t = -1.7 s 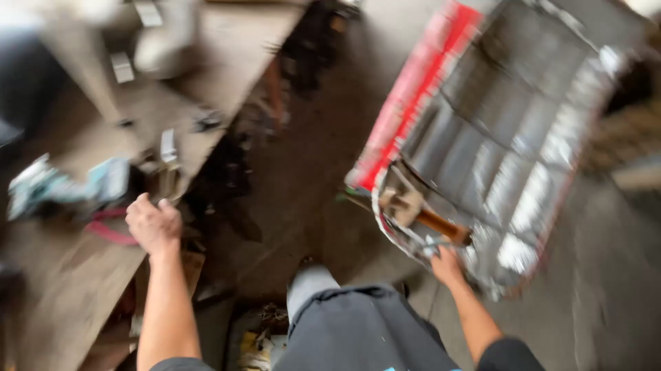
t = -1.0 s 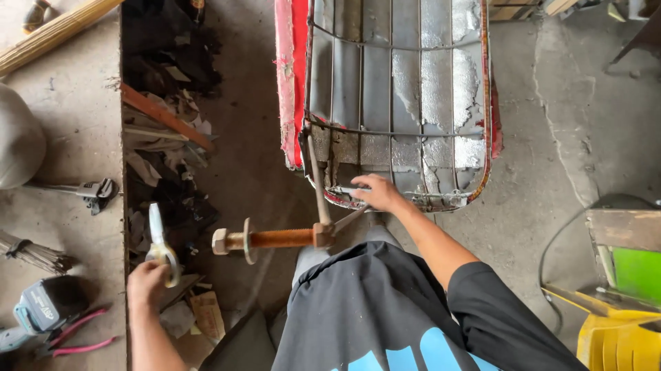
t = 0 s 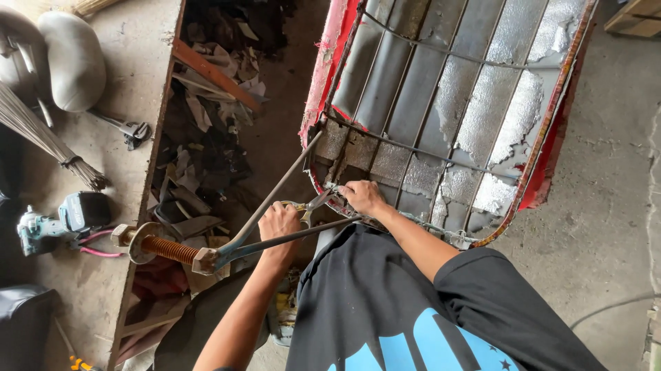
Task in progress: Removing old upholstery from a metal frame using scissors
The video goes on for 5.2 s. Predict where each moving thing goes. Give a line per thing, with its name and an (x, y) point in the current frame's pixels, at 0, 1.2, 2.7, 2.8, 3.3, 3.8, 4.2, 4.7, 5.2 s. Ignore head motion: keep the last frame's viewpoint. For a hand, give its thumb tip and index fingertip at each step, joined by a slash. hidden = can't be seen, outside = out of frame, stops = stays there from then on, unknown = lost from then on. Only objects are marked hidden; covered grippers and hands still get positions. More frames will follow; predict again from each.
large brass-handled scissors: (309, 208) (314, 207) (376, 244) (381, 237) (391, 228) (404, 225) (450, 245) (455, 258) (468, 275)
long gray upholstery trim strip: (378, 205) (376, 211) (391, 208) (390, 208) (388, 208) (443, 145) (477, 144) (521, 196) (458, 171)
left hand: (288, 216)/(287, 216) (303, 203)/(298, 203) (356, 268)/(348, 254) (360, 258)/(352, 247) (375, 239)/(370, 237) (384, 240)/(376, 226) (421, 256)/(421, 244) (431, 278)/(424, 266) (450, 293)/(443, 287)
right hand: (339, 189)/(344, 197) (344, 191)/(348, 198) (402, 215)/(399, 212) (409, 221)/(402, 213) (410, 220)/(409, 217) (444, 178)/(446, 190) (470, 177)/(472, 195) (518, 188)/(513, 204) (472, 234)/(476, 212)

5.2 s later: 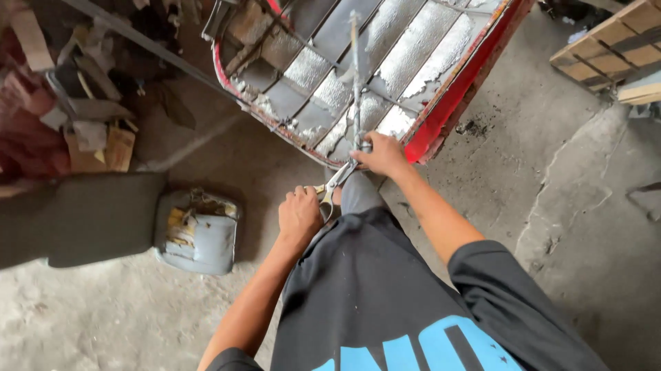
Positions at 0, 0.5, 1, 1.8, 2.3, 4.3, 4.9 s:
large brass-handled scissors: (330, 185) (335, 180) (344, 171) (347, 169) (340, 172) (274, 321) (197, 147)
long gray upholstery trim strip: (357, 91) (361, 77) (337, 77) (350, 90) (360, 84) (265, 316) hidden
left hand: (312, 205)/(308, 198) (318, 188)/(314, 186) (331, 173)/(329, 171) (337, 172)/(334, 170) (326, 176)/(324, 173) (300, 330)/(295, 327) (227, 154)/(216, 152)
right hand: (351, 157)/(364, 142) (357, 161)/(358, 148) (357, 146)/(356, 149) (358, 139)/(357, 139) (361, 138)/(362, 139) (356, 165)/(358, 166) (357, 169)/(360, 161)

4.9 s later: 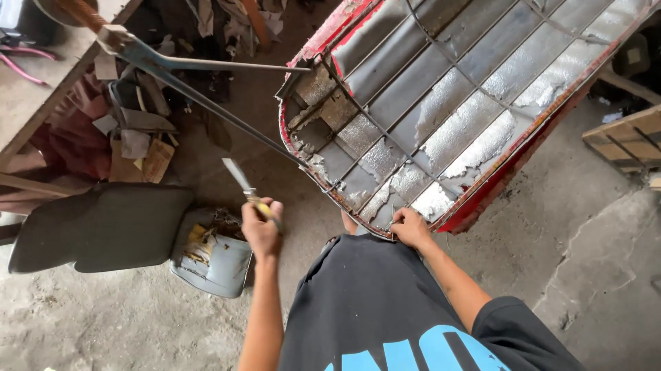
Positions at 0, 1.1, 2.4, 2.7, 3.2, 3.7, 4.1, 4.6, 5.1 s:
large brass-handled scissors: (251, 194) (353, 269) (377, 238) (371, 243) (334, 236) (346, 244) (365, 249) (388, 235) (366, 244)
left hand: (277, 203)/(266, 200) (359, 291)/(339, 292) (375, 257)/(367, 258) (369, 258)/(361, 253) (338, 261)/(331, 254) (346, 266)/(336, 262) (356, 273)/(345, 265) (382, 246)/(374, 245) (351, 258)/(349, 251)
right hand: (391, 229)/(393, 220) (393, 232)/(394, 231) (395, 235)/(397, 235) (396, 234)/(405, 230) (406, 212)/(404, 218) (392, 221)/(389, 217) (391, 211)/(390, 213) (400, 215)/(392, 212) (401, 211)/(395, 208)

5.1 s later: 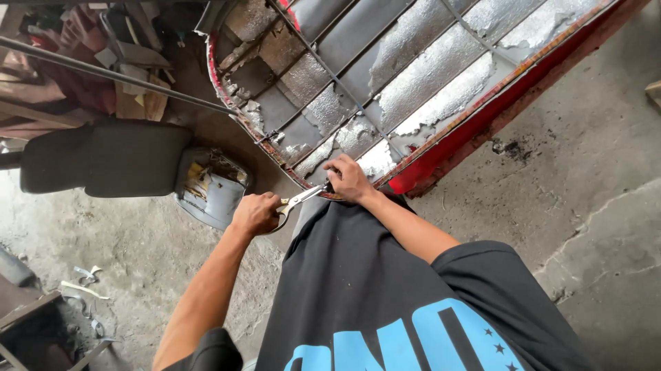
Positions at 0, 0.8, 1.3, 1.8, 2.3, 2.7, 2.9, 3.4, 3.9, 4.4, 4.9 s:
large brass-handled scissors: (292, 203) (300, 198) (301, 196) (280, 203) (279, 210) (303, 196) (305, 196) stops
left hand: (274, 216)/(273, 208) (281, 203)/(277, 203) (281, 206)/(283, 205) (281, 223)/(273, 218) (262, 230)/(258, 214) (290, 197)/(286, 200) (291, 200)/(290, 200) (296, 198)/(287, 201) (293, 206)/(292, 211) (287, 200)/(284, 199) (296, 203)/(297, 207)
right hand: (328, 172)/(323, 168) (318, 185)/(319, 183) (318, 175)/(320, 177) (322, 181)/(319, 178) (327, 166)/(327, 163) (325, 178)/(323, 176) (326, 182)/(323, 177) (321, 184)/(321, 181) (320, 183)/(328, 180) (325, 178)/(329, 182) (325, 171)/(328, 173)

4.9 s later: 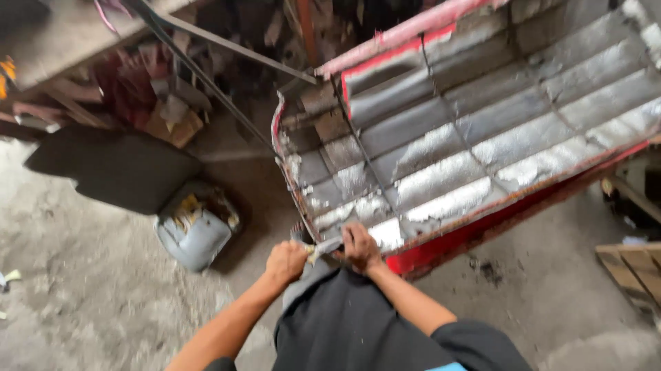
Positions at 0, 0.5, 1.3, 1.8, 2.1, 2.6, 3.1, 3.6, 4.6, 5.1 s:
large brass-handled scissors: (315, 250) (302, 251) (313, 253) (304, 251) (306, 251) (315, 253) (322, 251) (316, 251) (281, 246) (299, 275)
left hand: (300, 253)/(299, 258) (280, 260)/(278, 254) (300, 257)/(294, 257) (283, 255)/(281, 256) (287, 252)/(284, 253) (297, 254)/(295, 257) (311, 251)/(307, 255) (302, 249)/(298, 254) (268, 273)/(260, 256) (284, 296)/(278, 286)
right hand: (343, 230)/(344, 232) (339, 244)/(335, 233) (336, 244)/(337, 241) (326, 251)/(333, 252) (336, 240)/(335, 244) (337, 238)/(337, 244) (335, 243)/(337, 248) (337, 240)/(339, 246) (338, 246)/(335, 234) (337, 244)/(333, 240)

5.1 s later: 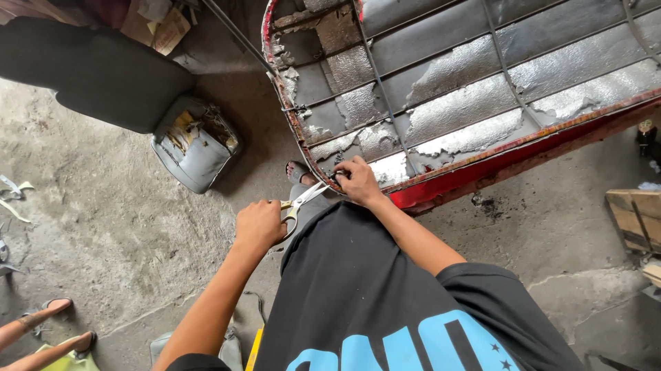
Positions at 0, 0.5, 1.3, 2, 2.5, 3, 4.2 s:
large brass-handled scissors: (295, 205) (311, 191) (296, 203) hidden hidden (296, 202) (311, 185)
left hand: (279, 226)/(273, 215) (293, 199)/(288, 201) (297, 220)/(286, 218) unknown

